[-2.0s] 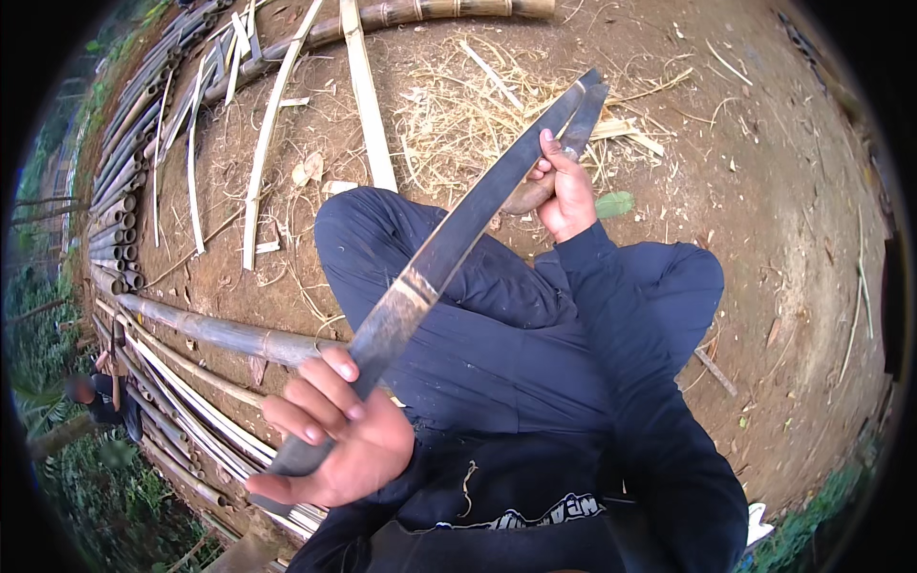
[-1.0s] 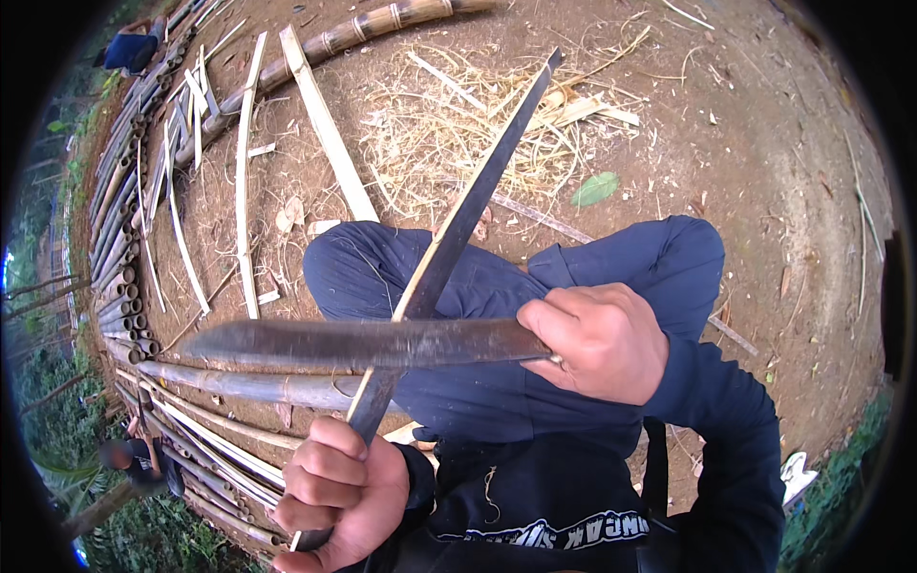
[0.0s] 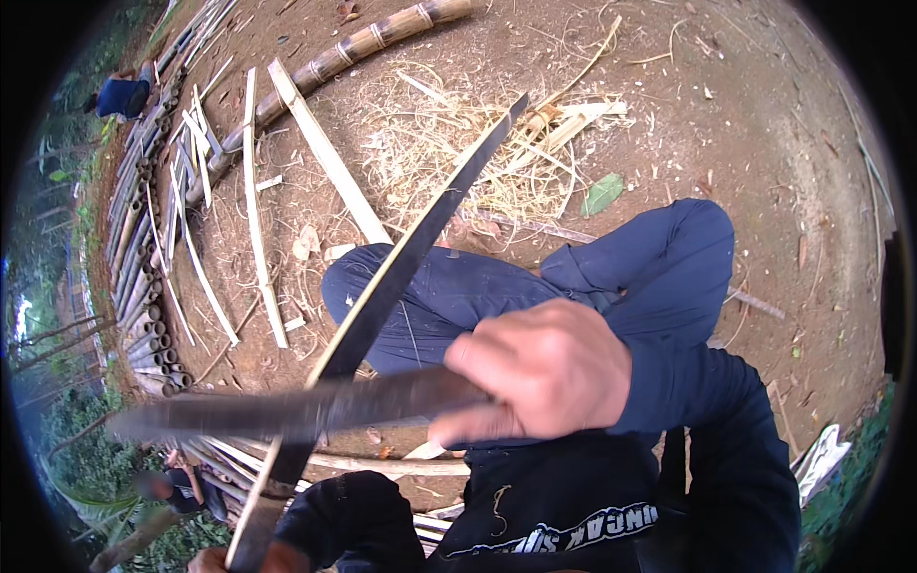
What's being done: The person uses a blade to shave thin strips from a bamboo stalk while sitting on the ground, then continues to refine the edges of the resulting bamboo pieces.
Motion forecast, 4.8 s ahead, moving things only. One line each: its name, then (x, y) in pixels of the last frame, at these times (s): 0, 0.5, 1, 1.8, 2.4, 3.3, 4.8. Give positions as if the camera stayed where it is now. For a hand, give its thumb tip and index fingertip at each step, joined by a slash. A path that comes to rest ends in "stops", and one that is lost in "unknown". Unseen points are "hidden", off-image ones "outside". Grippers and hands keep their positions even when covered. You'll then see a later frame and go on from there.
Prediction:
machete with wooden handle: (351, 403) (461, 160) (493, 94) (521, 97) (502, 80) (577, 125) (619, 88)
narrow dark-skinned bamboo strip: (390, 279) (417, 216) (423, 182) (427, 195) (410, 195) (285, 440) (484, 237)
left hand: outside outside (167, 542)/(200, 534) (168, 409)/(166, 409) (139, 507)/(169, 506) unknown
right hand: (445, 427)/(486, 368) (534, 180)/(556, 198) (537, 107)/(562, 131) (548, 100)/(563, 118) (540, 91)/(555, 111) (598, 137)/(611, 149) (636, 102)/(625, 82)

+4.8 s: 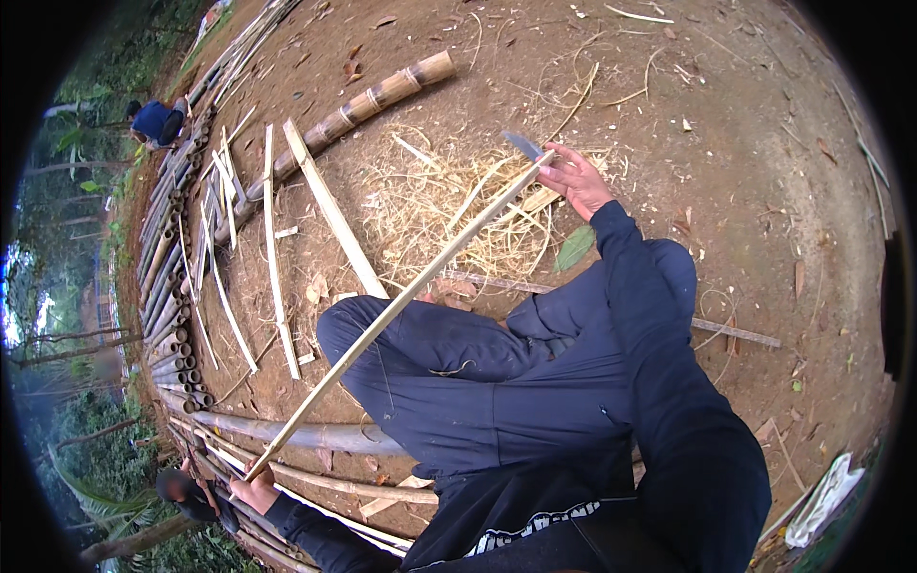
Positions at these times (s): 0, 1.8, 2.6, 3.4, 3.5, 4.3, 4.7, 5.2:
machete with wooden handle: (539, 155) (551, 168) (554, 163) (562, 193) stops
narrow dark-skinned bamboo strip: (401, 304) (400, 317) (352, 341) (262, 416) (272, 363) (260, 299) (293, 313) (220, 335)
left hand: (227, 473)/(236, 468) (204, 475)/(219, 476) (177, 502)/(186, 497) (131, 533)/(130, 503) (202, 476)/(213, 441) (392, 474)/(417, 468) (358, 441)/(383, 448) (247, 414)/(270, 421)
right hand: (547, 168)/(546, 147) (565, 168)/(569, 179) (562, 173)/(558, 183) (446, 298)/(468, 284) (448, 310)/(471, 298) (334, 422)/(344, 433) (370, 372)/(371, 380) (431, 369)/(432, 375)

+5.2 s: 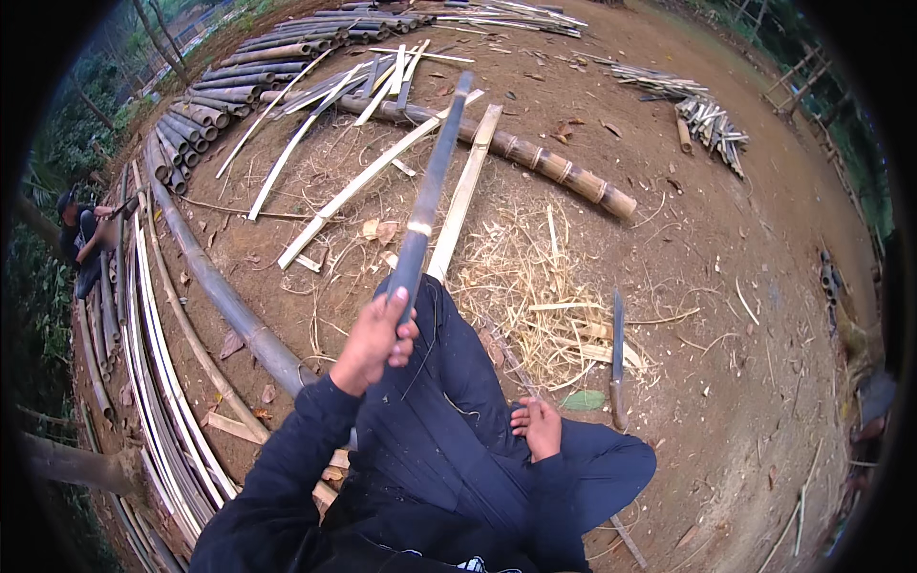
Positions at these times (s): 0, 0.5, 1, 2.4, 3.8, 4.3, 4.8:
narrow dark-skinned bamboo strip: (430, 193) (361, 88) hidden hidden hidden hidden hidden
wide split bamboo slat: (466, 189) (466, 189) (466, 189) (476, 172) (578, 266) (622, 206) (615, 87)
left hand: (405, 281)/(409, 309) (370, 183)/(361, 191) (424, 273)/(412, 271) (445, 209)/(447, 224) (591, 281)/(594, 299) unknown
right hand: (532, 397)/(520, 401) (518, 398)/(508, 405) (511, 384)/(503, 392) (521, 372)/(508, 373) (605, 377)/(581, 369) unknown

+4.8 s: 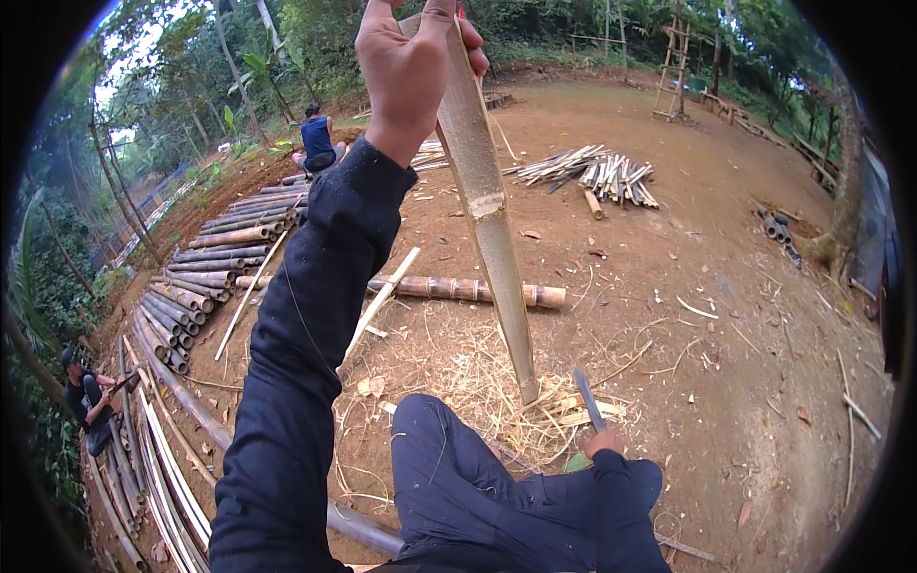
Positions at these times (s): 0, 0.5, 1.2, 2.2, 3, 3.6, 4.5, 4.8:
machete with wooden handle: (593, 410) (614, 409) (690, 222) (638, 90) (627, 81) (629, 80) (675, 88) (669, 102)
wide split bamboo slat: (491, 236) (535, 209) (548, 205) (553, 212) (561, 211) (561, 212) (604, 207) (610, 211)
left hand: outside outside (520, 3)/(526, 17) (536, 11)/(545, 18) (550, 8)/(557, 17) (551, 7)/(558, 18) unknown
right hand: (588, 437)/(603, 432) (621, 437)/(635, 429) (703, 284)/(725, 235) (644, 85)/(649, 21) (645, 71)/(649, 19) (646, 71)/(650, 16) (749, 75)/(782, 133) (753, 84)/(778, 138)

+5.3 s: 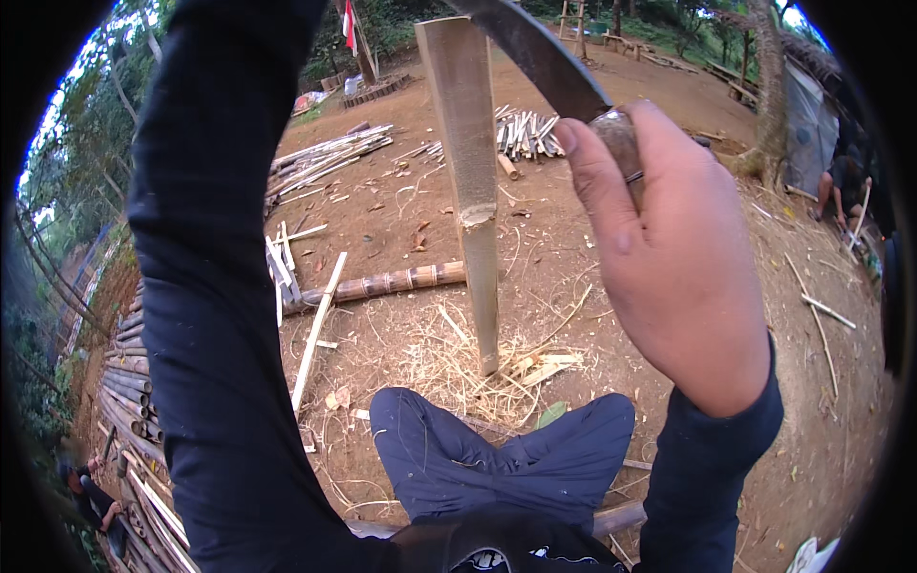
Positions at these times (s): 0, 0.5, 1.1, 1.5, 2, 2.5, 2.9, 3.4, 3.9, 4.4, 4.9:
machete with wooden handle: (559, 79) (557, 88) (517, 77) (483, 86) (482, 49) (350, 71) (363, 60) outside outside outside outside
wide split bamboo slat: (479, 226) (476, 221) (478, 214) (459, 225) (443, 228) (485, 202) (491, 191) (528, 205) (519, 216) (501, 198) (493, 226)
right hand: (573, 132)/(608, 170) (549, 139)/(596, 178) (520, 108)/(569, 150) (526, 137)/(566, 173) (474, 144)/(519, 184) (262, 166)/(274, 188) (329, 181)/(316, 205) unknown

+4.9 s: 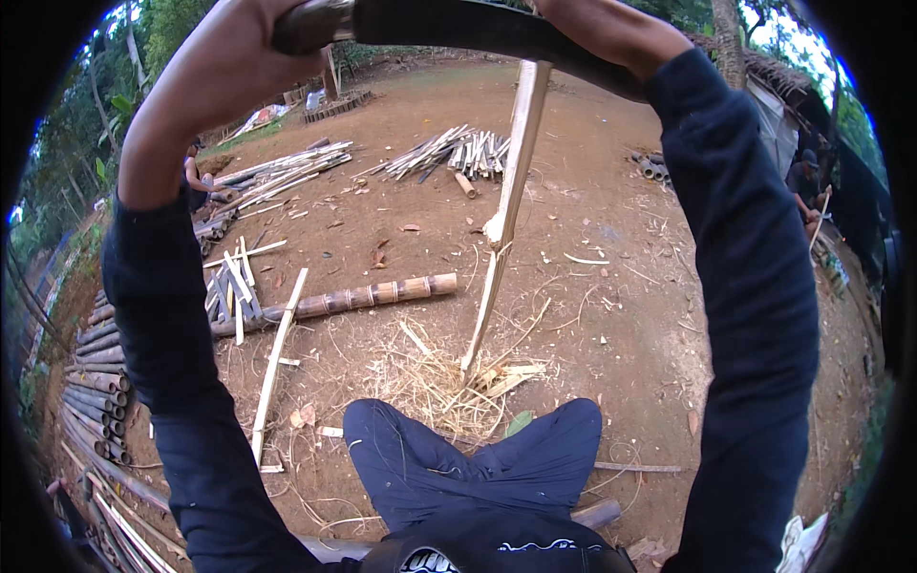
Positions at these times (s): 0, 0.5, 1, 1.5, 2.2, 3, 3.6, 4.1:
machete with wooden handle: (444, 23) (447, 40) (457, 49) (444, 75) (444, 100) (446, 127) (470, 169) (468, 183)
wide split bamboo slat: (502, 232) (494, 247) (501, 237) (496, 249) (493, 230) (485, 212) (503, 215) (503, 210)
left hand: (334, 58)/(316, 49) (321, 80)/(307, 67) (338, 85)/(325, 75) (330, 102)/(314, 95) (338, 117)/(334, 101) (369, 152)/(363, 139) (404, 192)/(399, 178) (428, 236)/(397, 208)
right hand: outside outside outside outside (532, 17)/(537, 32) (514, 64)/(516, 52) (525, 127)/(520, 121) (597, 68)/(578, 69)

